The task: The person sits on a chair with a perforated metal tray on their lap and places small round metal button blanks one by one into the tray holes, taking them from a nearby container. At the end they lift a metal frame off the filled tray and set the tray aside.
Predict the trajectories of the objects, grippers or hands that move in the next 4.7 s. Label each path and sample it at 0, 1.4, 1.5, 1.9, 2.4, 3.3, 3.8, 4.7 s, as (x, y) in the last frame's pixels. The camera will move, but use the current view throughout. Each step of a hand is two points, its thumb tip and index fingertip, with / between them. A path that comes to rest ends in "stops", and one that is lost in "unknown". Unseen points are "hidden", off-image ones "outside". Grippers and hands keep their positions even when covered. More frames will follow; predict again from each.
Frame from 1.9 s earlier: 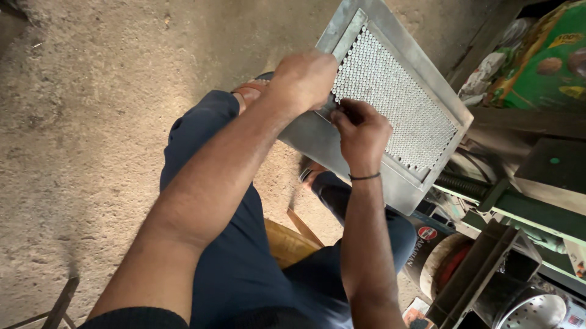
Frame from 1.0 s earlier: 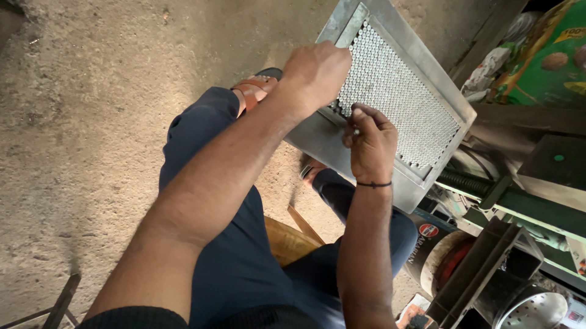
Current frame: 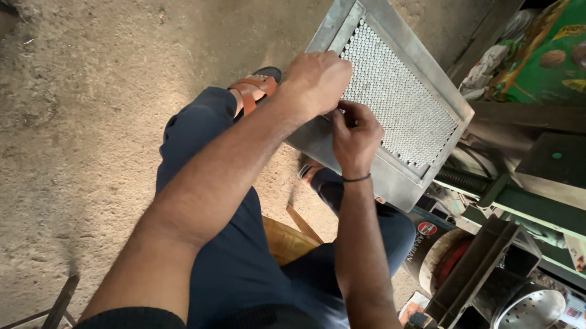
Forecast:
left hand: (327, 91)/(329, 83) (318, 71)/(321, 68) (319, 69)/(322, 68) (318, 67)/(321, 67) (320, 73)/(323, 74) (309, 79)/(311, 65) (311, 78)/(316, 70) (312, 74)/(317, 66)
right hand: (337, 111)/(341, 105) (330, 104)/(331, 98) (332, 103)/(333, 96) (333, 117)/(334, 110) (337, 115)/(339, 107) (342, 118)/(337, 104) (341, 104)/(339, 96) (327, 111)/(329, 98)

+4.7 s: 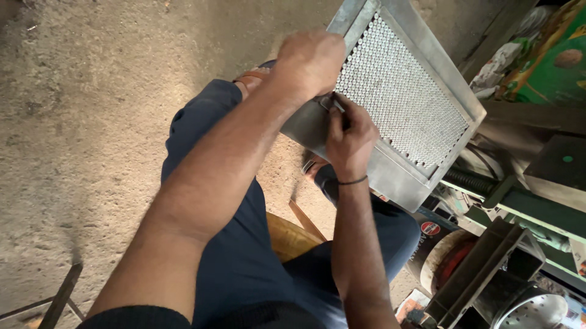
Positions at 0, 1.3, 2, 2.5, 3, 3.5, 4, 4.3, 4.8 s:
left hand: (322, 70)/(327, 62) (320, 73)/(324, 61) (319, 72)/(324, 61) (318, 74)/(323, 63) (321, 76)/(326, 63) (319, 90)/(324, 73) (330, 76)/(333, 72) (326, 89)/(329, 83) (336, 97)/(335, 98)
right hand: (336, 109)/(338, 96) (328, 109)/(338, 91) (324, 111)/(334, 93) (327, 112)/(334, 96) (345, 118)/(343, 110) (342, 110)/(342, 97) (340, 110)/(344, 100) (341, 112)/(347, 106) (342, 119)/(346, 113)

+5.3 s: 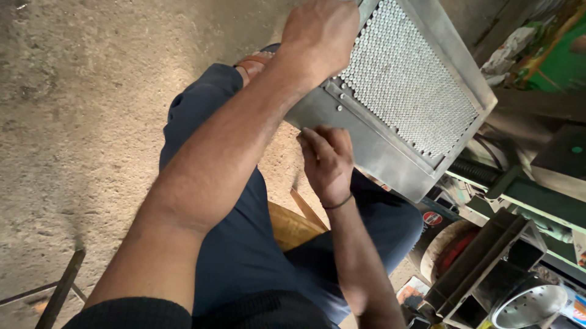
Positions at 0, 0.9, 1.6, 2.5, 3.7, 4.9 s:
left hand: (333, 39)/(338, 36) (358, 82)/(358, 79) (345, 70)/(348, 66) (349, 60)/(349, 59) (340, 54)/(345, 52) (333, 43)/(337, 38)
right hand: (301, 138)/(306, 128) (356, 96)/(363, 97) (349, 102)/(353, 92) (349, 89)/(353, 92) (348, 104)/(351, 98) (349, 85)/(355, 83)

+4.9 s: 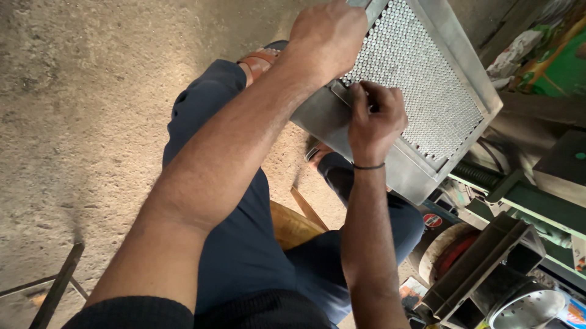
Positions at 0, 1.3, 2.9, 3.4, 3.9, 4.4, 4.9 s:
left hand: (341, 43)/(346, 38) (341, 31)/(345, 21) unknown
right hand: (356, 86)/(362, 84) (354, 71)/(360, 72) (545, 22)/(517, 25) (389, 64)/(396, 54) (402, 31)/(407, 21) (352, 87)/(356, 81) (353, 83)/(357, 77)

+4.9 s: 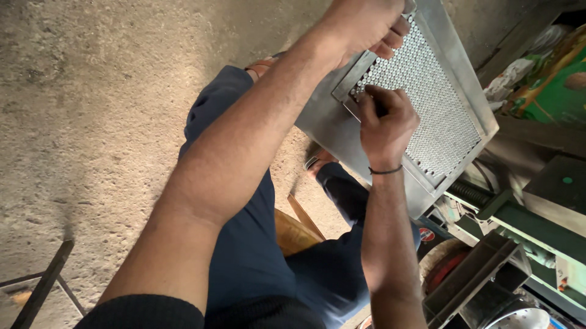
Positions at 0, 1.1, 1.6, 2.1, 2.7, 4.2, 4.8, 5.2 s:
handful of small metal button blanks: hidden (395, 89) hidden hidden hidden hidden (398, 172) (411, 181)
left hand: (402, 2)/(408, 16) (419, 69)/(419, 85) (416, 37)/(414, 43) (416, 36)/(411, 48) (432, 146)/(426, 160) (385, 213)/(380, 221) (411, 162)/(413, 163) (407, 179)/(411, 185)
right hand: (365, 94)/(369, 88) (417, 91)/(419, 87) (364, 118)/(366, 113) (367, 109)/(372, 106) (426, 152)/(432, 146) (420, 154)/(427, 156) (415, 180)/(425, 167) (421, 175)/(431, 168)

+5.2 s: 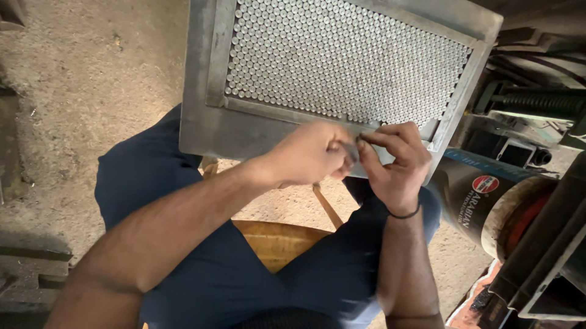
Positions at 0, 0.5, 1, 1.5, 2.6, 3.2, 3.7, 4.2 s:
handful of small metal button blanks: (349, 155) (330, 172) (331, 162) (340, 151) (350, 161) (351, 160) (352, 169) (359, 172)
small round metal button blank: (360, 137) (344, 127) (349, 118) hidden hidden hidden hidden hidden
left hand: (340, 156)/(354, 160) (329, 180)/(325, 188) (335, 171)/(334, 180) (346, 133)/(352, 147) (353, 164)/(360, 162) (352, 162)/(362, 157) (348, 168)/(364, 162) (360, 165)/(360, 172)
right hand: (360, 144)/(364, 132) (347, 133)/(353, 122) (353, 121)/(360, 120) (355, 156)/(358, 144) (389, 138)/(395, 137) (379, 150)/(384, 143) (384, 153)/(388, 147) (387, 143)/(392, 139)

